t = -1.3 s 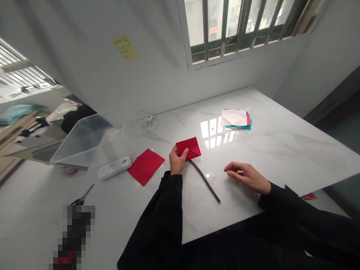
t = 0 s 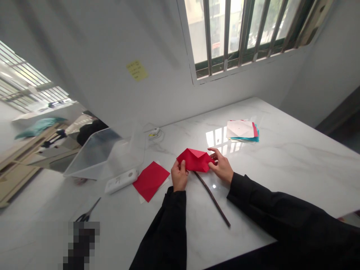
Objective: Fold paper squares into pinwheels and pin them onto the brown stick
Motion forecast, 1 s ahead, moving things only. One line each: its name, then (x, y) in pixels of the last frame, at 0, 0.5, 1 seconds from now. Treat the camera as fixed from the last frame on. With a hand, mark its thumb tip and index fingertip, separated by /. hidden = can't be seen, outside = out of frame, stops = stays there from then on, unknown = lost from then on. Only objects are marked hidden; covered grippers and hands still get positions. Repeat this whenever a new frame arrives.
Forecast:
folded red paper square: (195, 160) (207, 162) (207, 161)
left hand: (187, 159)/(186, 157) (201, 169)/(194, 155) (200, 169)/(199, 162)
right hand: (211, 163)/(208, 149) (214, 150)/(212, 155) (210, 159)/(209, 156)

